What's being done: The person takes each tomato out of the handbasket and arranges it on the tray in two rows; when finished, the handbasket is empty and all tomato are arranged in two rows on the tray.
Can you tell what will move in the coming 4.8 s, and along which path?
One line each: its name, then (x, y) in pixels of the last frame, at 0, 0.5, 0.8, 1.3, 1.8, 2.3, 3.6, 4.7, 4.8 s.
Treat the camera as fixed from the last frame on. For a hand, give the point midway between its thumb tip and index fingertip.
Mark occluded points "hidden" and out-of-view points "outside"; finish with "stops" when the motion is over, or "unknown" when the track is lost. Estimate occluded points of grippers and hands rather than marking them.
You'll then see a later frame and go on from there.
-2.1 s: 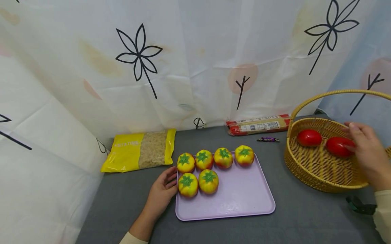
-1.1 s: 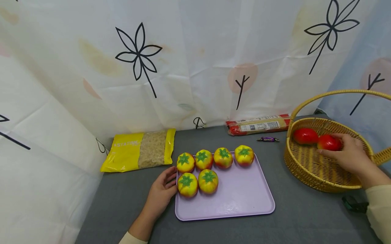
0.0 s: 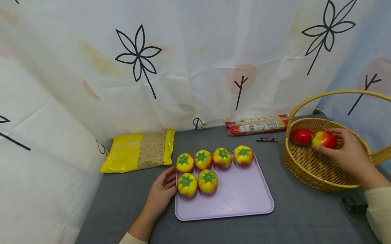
red and yellow tomato: (324, 141) (324, 139) (318, 136) (304, 139) (285, 147) (269, 154) (234, 175) (229, 178) (229, 178)
right hand: (324, 137) (326, 136) (320, 133) (304, 138) (286, 146) (268, 154) (234, 175) (229, 177) (228, 177)

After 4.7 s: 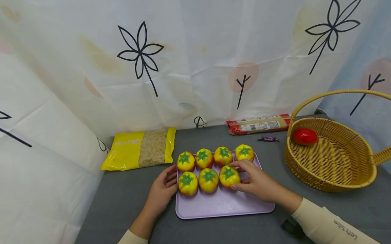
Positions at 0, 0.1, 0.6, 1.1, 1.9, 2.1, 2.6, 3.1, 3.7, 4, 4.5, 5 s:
right hand: (230, 176) (229, 176) (233, 174) (232, 175) (232, 174) (233, 173) (247, 158) (274, 138) (306, 123) (315, 121) (318, 122) (312, 126)

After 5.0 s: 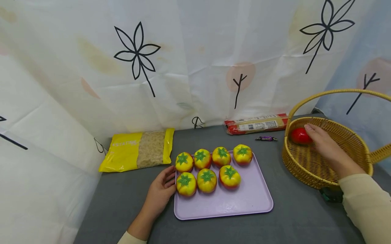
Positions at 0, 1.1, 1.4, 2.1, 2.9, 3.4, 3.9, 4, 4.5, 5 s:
red and yellow tomato: (301, 136) (300, 142) (300, 140) (304, 137) (312, 135) (296, 137) (284, 146) (280, 148) (263, 161) (254, 173)
right hand: (309, 125) (300, 142) (300, 136) (305, 131) (311, 128) (298, 133) (283, 143) (279, 146) (261, 158) (253, 170)

